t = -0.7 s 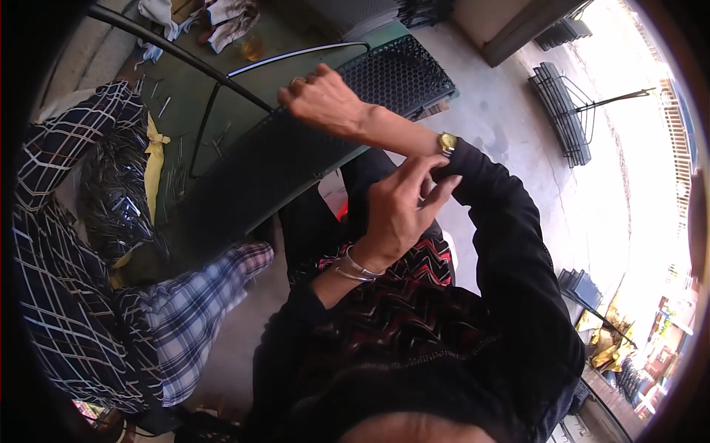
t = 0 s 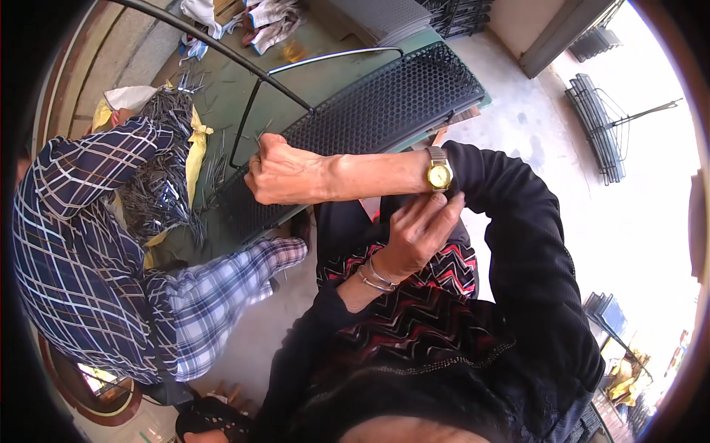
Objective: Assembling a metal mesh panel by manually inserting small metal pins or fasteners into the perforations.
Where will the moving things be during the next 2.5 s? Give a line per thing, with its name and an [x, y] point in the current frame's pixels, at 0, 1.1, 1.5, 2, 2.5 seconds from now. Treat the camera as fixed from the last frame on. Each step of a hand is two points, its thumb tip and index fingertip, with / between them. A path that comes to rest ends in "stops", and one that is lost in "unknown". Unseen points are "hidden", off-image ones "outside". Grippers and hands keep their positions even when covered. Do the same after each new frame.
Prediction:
left hand: [453, 206]/[460, 195] [514, 164]/[516, 153] [518, 169]/[522, 157] [529, 145]/[526, 132] [289, 85]/[283, 85]
right hand: [283, 184]/[276, 172] [380, 171]/[373, 165] [383, 173]/[376, 167] [393, 147]/[390, 142] [374, 100]/[361, 88]

